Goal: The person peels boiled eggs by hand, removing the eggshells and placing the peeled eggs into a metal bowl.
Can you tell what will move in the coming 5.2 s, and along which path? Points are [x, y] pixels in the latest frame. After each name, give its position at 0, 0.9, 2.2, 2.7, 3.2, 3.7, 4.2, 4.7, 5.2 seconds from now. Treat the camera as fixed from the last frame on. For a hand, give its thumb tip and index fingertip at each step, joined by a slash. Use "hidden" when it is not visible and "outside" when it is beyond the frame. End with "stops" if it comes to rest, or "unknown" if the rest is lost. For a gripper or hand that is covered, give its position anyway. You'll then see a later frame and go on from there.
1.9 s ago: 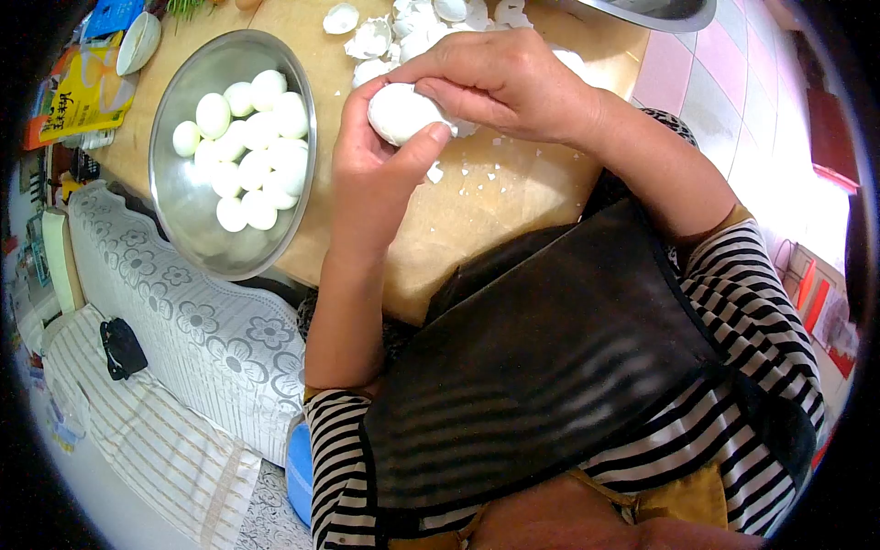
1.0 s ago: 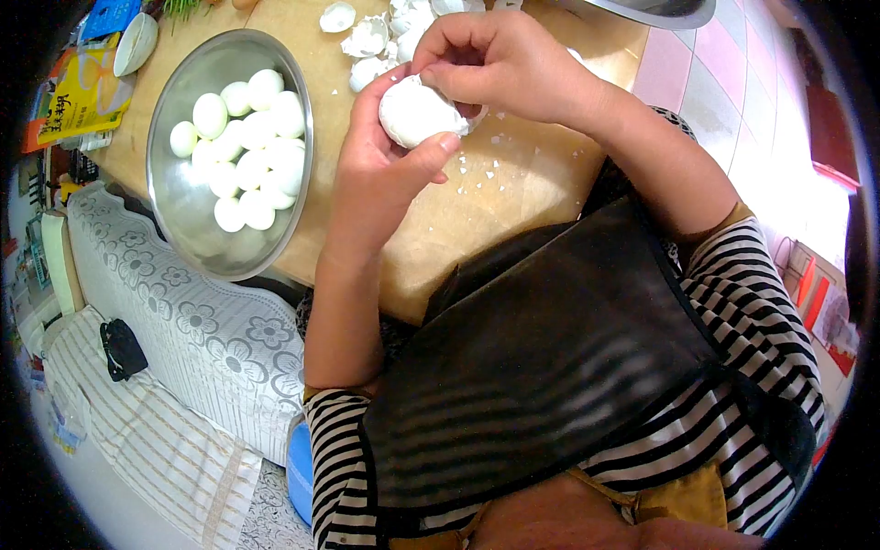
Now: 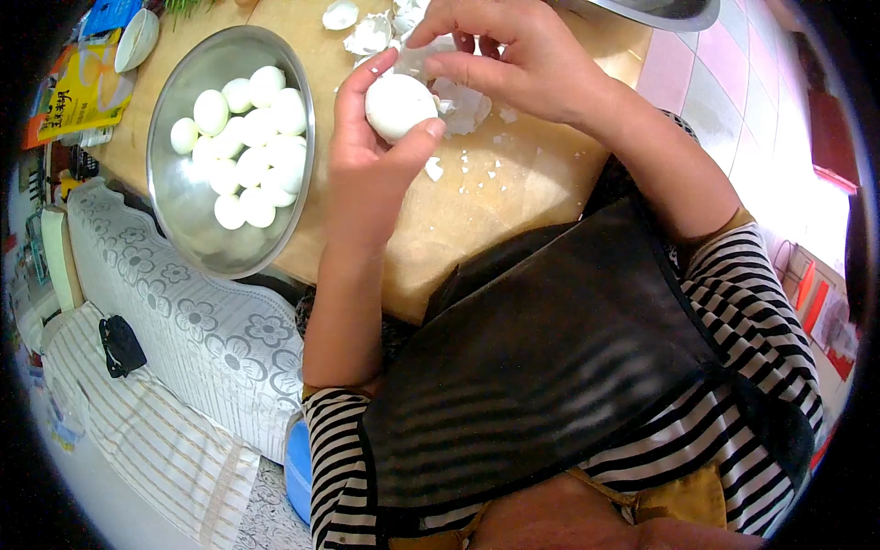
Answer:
white boiled egg: [401, 109] [420, 117] [383, 90] [380, 82] [393, 55] [410, 14] [400, 85] [402, 101] [409, 97]
left hand: [430, 123]/[397, 58] [454, 134]/[398, 80] [405, 129]/[373, 55] [401, 105]/[367, 54] [347, 92]/[364, 61] [416, 108]/[406, 74] [358, 88]/[399, 73] [377, 90]/[406, 76] [395, 97]/[399, 71]
right hand: [449, 56]/[425, 38] [436, 87]/[414, 70] [477, 16]/[479, 18] [435, 105]/[402, 46] [420, 72]/[391, 24] [451, 10]/outside [438, 95]/[403, 57] [434, 91]/[409, 69] [442, 58]/[421, 42]

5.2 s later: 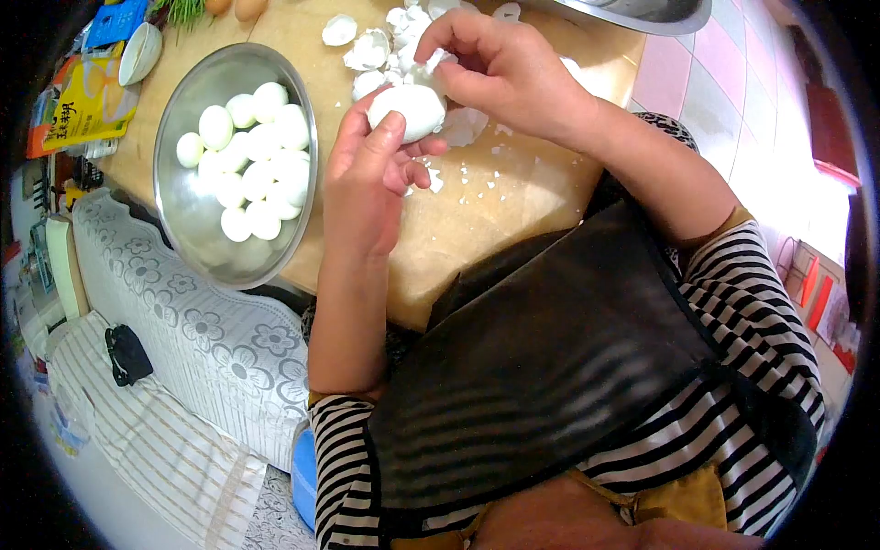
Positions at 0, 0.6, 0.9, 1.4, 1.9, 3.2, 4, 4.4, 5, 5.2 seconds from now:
white boiled egg: [407, 113] [383, 124] [394, 129] [413, 140] [409, 124] [369, 101] [369, 102] [359, 100] [400, 110] [412, 114]
left hand: [393, 113]/[397, 87] [415, 125]/[335, 71] [432, 140]/[333, 70] [451, 149]/[354, 65] [447, 139]/[362, 70] [363, 122]/[349, 68] [383, 129]/[347, 75] [324, 124]/[379, 69] [428, 138]/[367, 68] [434, 141]/[364, 69]
right hand: [437, 75]/[417, 59] [463, 65]/[421, 50] [457, 52]/[428, 32] [433, 148]/[407, 122] [435, 112]/[416, 96] [416, 145]/[420, 90] [430, 103]/[419, 87] [448, 63]/[436, 45] [436, 86]/[419, 44] [434, 132]/[408, 74]

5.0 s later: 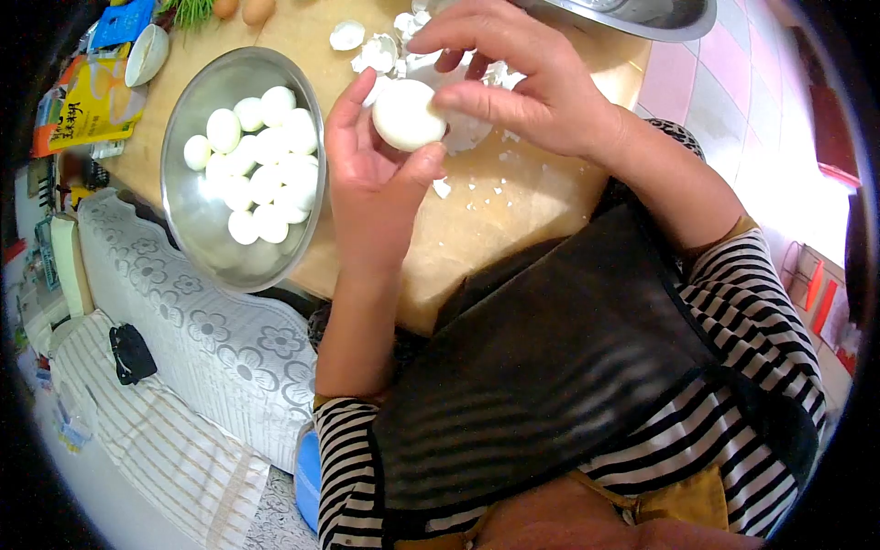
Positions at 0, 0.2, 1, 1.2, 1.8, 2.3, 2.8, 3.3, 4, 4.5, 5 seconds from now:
white boiled egg: [408, 115] [421, 120] [418, 124] [418, 123] [355, 114] [347, 124] [299, 188] stops
white boiled egg: hidden hidden hidden hidden hidden hidden hidden hidden hidden outside [613, 185]
left hand: [437, 145]/[376, 73] [443, 148]/[373, 75] [442, 150]/[393, 89] [441, 150]/[399, 92] [317, 128]/[400, 95] [288, 139]/[382, 105] [239, 180]/[331, 82] [527, 230]/[399, 74] [352, 338]/[334, 325] [343, 338]/[329, 328] [342, 338]/[329, 326]
right hand: [446, 94]/[429, 50] [444, 139]/[418, 80] [451, 122]/[439, 94] [457, 124]/[450, 103] [472, 32]/[475, 73] [443, 70]/[440, 70] [437, 66]/[419, 60] [470, 47]/[385, 47] outside outside [606, 213]/[616, 140]

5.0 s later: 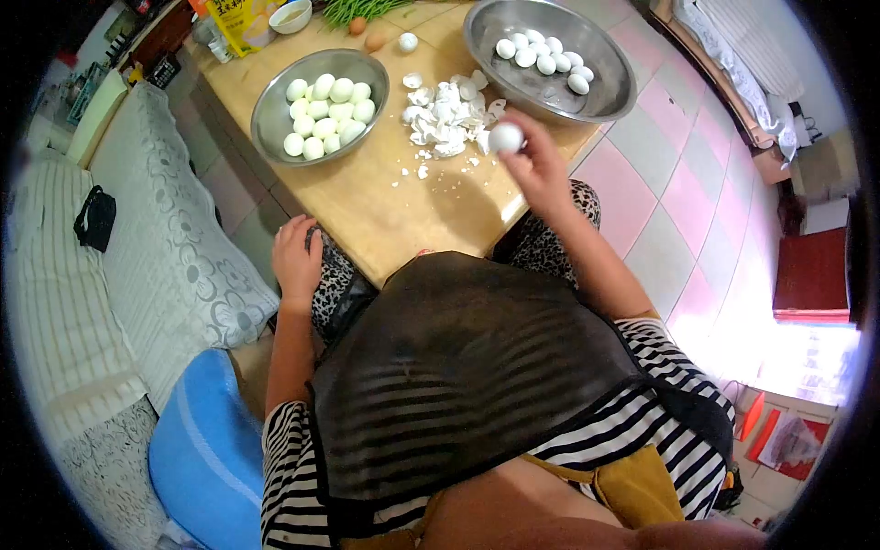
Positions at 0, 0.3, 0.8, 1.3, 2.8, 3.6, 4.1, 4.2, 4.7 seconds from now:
white boiled egg: [505, 139] [481, 178] [476, 191] [471, 194] [416, 91] [412, 100] stops
left hand: [316, 233]/[311, 223] [315, 233]/[309, 223] [315, 233]/[309, 223] [315, 234]/[309, 223] [432, 95]/[418, 80] [423, 107]/[412, 85] stops
right hand: [501, 153]/[507, 118] [483, 195]/[471, 169] [477, 195]/[480, 164] [469, 208]/[464, 177] [430, 87]/[428, 78] [430, 102]/[434, 97] [435, 106]/[440, 102] [437, 102]/[444, 99] [432, 106]/[428, 92]

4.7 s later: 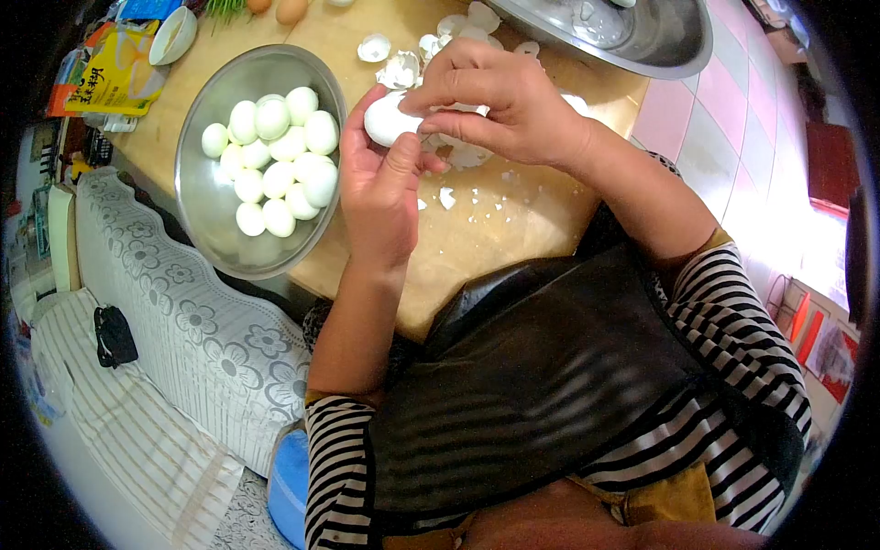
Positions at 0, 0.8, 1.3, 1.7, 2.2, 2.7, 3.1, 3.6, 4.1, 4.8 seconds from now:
white boiled egg: [395, 121] [407, 125] [413, 120] [417, 124] [424, 126] [418, 123] [418, 126] [427, 139] [432, 135] [408, 113]
left hand: [412, 133]/[383, 89] [420, 138]/[387, 98] [395, 128]/[404, 101] [412, 134]/[412, 100] [429, 137]/[410, 102] [426, 137]/[403, 101] [429, 138]/[406, 103] [428, 137]/[412, 110] [429, 137]/[421, 113] [391, 128]/[397, 97]
right hand: [435, 124]/[416, 101] [449, 95]/[455, 85] [444, 89]/[428, 64] [442, 117]/[417, 89] [444, 106]/[434, 91] [448, 87]/[437, 66] [441, 121]/[422, 91] [445, 122]/[430, 106] [449, 91]/[448, 79] [466, 59]/[476, 56]

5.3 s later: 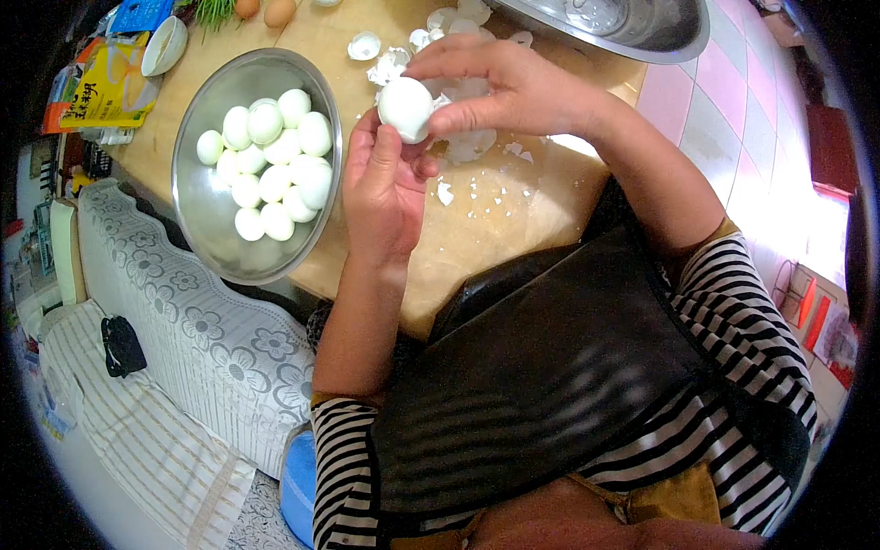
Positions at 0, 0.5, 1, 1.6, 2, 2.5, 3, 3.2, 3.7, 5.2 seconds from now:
white boiled egg: [406, 109] [417, 89] [409, 121] [410, 126] [409, 116] [384, 119] [335, 121] [345, 119] [311, 135] [311, 135]
left hand: [381, 127]/[391, 102] [376, 131]/[400, 134] [393, 127]/[402, 102] [398, 124]/[404, 107] [382, 125]/[401, 97] [350, 125]/[402, 104] [293, 138]/[324, 106] [299, 140]/[342, 100] [215, 214]/[297, 91] unknown
right hand: [438, 122]/[416, 71] [431, 116]/[410, 65] [436, 137]/[403, 96] [432, 128]/[407, 102] [433, 108]/[412, 78] [446, 72]/[428, 17] [429, 68]/[409, 34] [439, 88]/[434, 63] [429, 69]/[412, 48] unknown

